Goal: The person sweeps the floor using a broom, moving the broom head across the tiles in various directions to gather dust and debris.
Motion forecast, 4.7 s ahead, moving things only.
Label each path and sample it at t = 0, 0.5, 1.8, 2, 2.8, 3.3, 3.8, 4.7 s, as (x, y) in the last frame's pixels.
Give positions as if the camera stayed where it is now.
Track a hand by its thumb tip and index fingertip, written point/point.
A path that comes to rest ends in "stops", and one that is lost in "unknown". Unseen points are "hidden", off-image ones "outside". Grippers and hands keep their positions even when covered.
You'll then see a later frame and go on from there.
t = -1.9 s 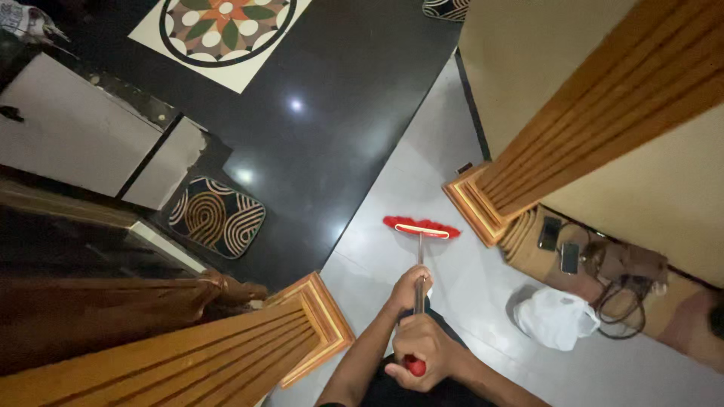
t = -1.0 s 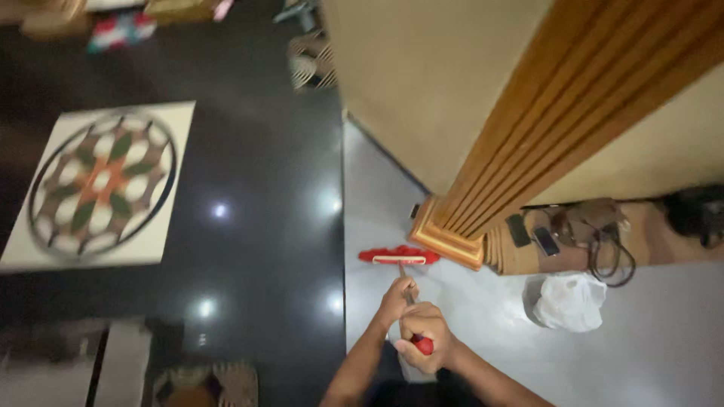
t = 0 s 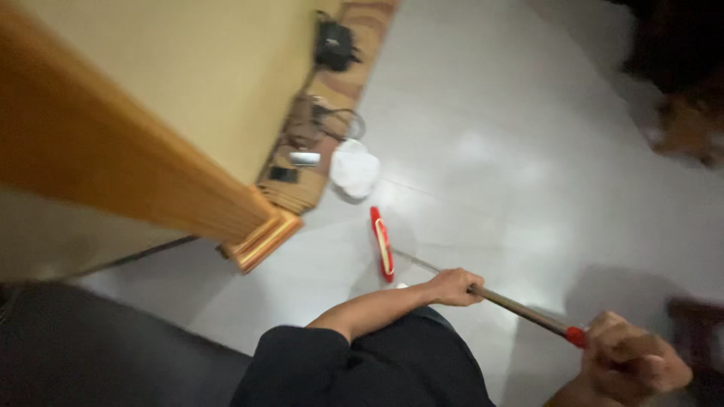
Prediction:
red broom with metal handle: (384, 245) (463, 200) outside outside outside outside outside outside
left hand: (480, 300)/(474, 295) (502, 261)/(488, 268) (461, 64)/(453, 68) (470, 42)/(462, 45) outside outside outside outside
right hand: (624, 348)/(631, 367) (609, 330)/(593, 333) (465, 28)/(480, 33) outside outside outside outside outside

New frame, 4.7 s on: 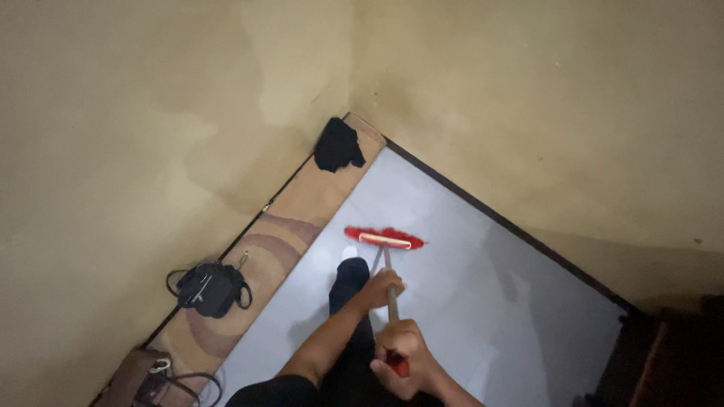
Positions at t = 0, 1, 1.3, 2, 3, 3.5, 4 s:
red broom with metal handle: (385, 240) (436, 146) (459, 135) (462, 159) (404, 253) (391, 299) (373, 391)
left hand: (405, 289)/(394, 292) (452, 191)/(440, 197) (462, 177)/(455, 179) (495, 187)/(481, 195) (423, 280)/(417, 284) (427, 265)/(423, 274) (432, 293)/(428, 296)
right hand: (376, 366)/(393, 363) (442, 196)/(449, 203) (459, 191)/(467, 189) (580, 178)/(576, 198) (469, 385)/(476, 370) (513, 259)/(524, 270) (528, 207)/(528, 231)

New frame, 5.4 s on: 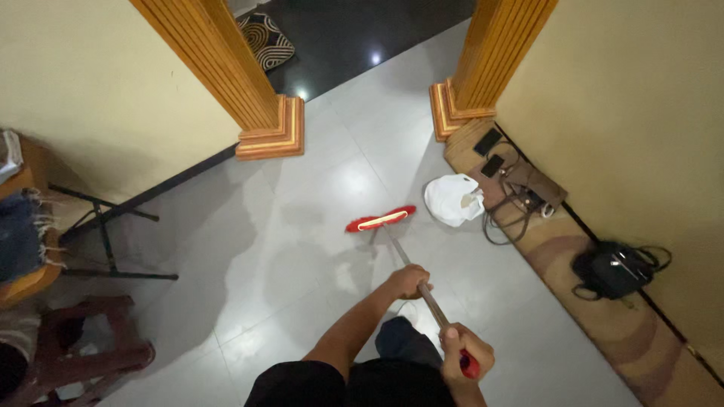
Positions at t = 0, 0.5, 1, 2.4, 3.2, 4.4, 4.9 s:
red broom with metal handle: (381, 220) (367, 150) (337, 93) outside (333, 11) (326, 3) (333, 17)
left hand: (434, 288)/(422, 286) (412, 223)/(401, 223) (372, 167)/(364, 166) (361, 56)/(359, 58) (314, 80)/(316, 82) (309, 52)/(317, 56) (326, 76)/(325, 73)
right hand: (455, 328)/(450, 344) (408, 217)/(419, 239) (325, 118)/(332, 132) outside outside outside outside

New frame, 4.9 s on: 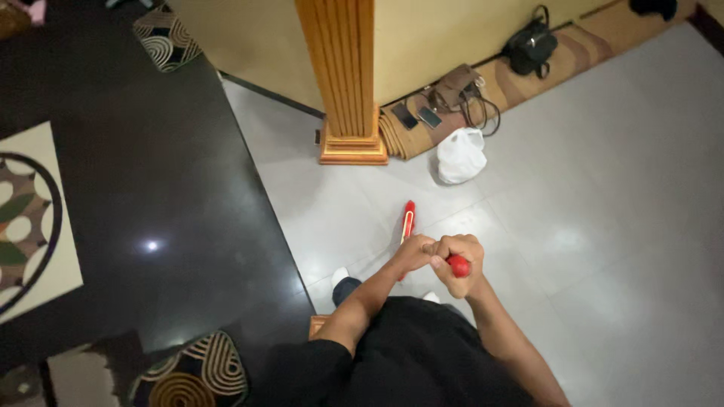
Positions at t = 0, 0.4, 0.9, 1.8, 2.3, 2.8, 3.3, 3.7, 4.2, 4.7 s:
red broom with metal handle: (406, 232) (417, 223) (427, 219) (411, 218) (420, 214) (388, 220) (388, 232) (391, 238) (388, 224) (388, 236)
left hand: (437, 255)/(427, 256) (446, 255)/(440, 255) (440, 244)/(437, 246) (441, 242)/(433, 243) (418, 250)/(418, 249) (395, 255)/(396, 253) (413, 250)/(416, 244) (428, 256)/(423, 256) (413, 260)/(409, 257) (428, 243)/(417, 248)
right hand: (433, 255)/(447, 267) (448, 253)/(459, 265) (405, 252)/(421, 258) (446, 237)/(456, 246) (360, 233)/(378, 234) (329, 250)/(346, 247) (395, 248)/(407, 252) (422, 264)/(433, 271) (379, 255)/(396, 260) (415, 238)/(431, 245)

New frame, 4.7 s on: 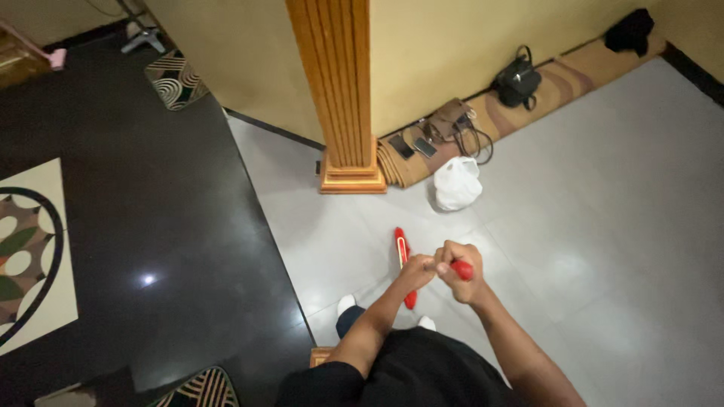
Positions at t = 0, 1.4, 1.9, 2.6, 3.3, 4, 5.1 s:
red broom with metal handle: (405, 262) (356, 241) (323, 230) (461, 261) (316, 238) (327, 214) (347, 214)
left hand: (444, 268)/(432, 274) (394, 273)/(392, 276) (397, 259)/(396, 258) (482, 305)/(490, 291) (377, 263)/(379, 258) (387, 243)/(380, 250) (395, 263)/(392, 263)
right hand: (435, 263)/(452, 269) (401, 275)/(413, 281) (483, 266)/(483, 276) (489, 288)/(501, 302) (383, 271)/(394, 282) (422, 273)/(431, 282) (409, 275)/(413, 289)

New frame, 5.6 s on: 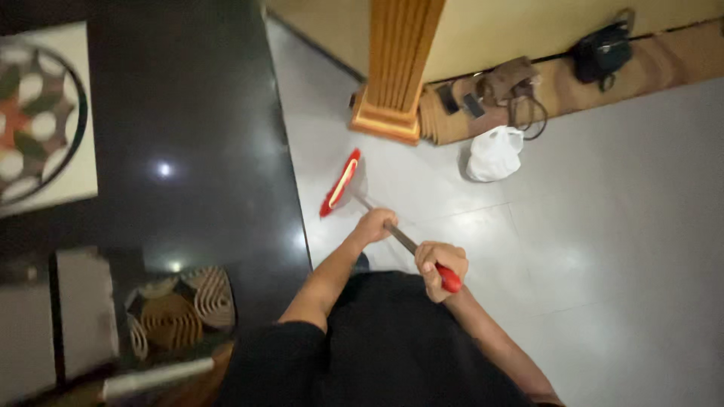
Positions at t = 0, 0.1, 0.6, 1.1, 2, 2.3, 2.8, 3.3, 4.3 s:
red broom with metal handle: (342, 183) (340, 188) (352, 195) (357, 189) (351, 193) (354, 191) (358, 190) (380, 207) (407, 208)
left hand: (398, 230)/(395, 229) (398, 224)/(391, 227) (402, 233)/(400, 234) (401, 239)/(401, 235) (396, 236)/(388, 237) (393, 228)/(389, 228) (400, 226)/(393, 229) (420, 247)/(416, 246) (427, 249)/(423, 245)
right hand: (426, 258)/(429, 272) (433, 264)/(437, 276) (457, 265)/(457, 278) (457, 257)/(452, 271) (424, 253)/(418, 270) (417, 243)/(417, 256) (440, 265)/(440, 278) (470, 280)/(469, 296) (431, 269)/(433, 285)

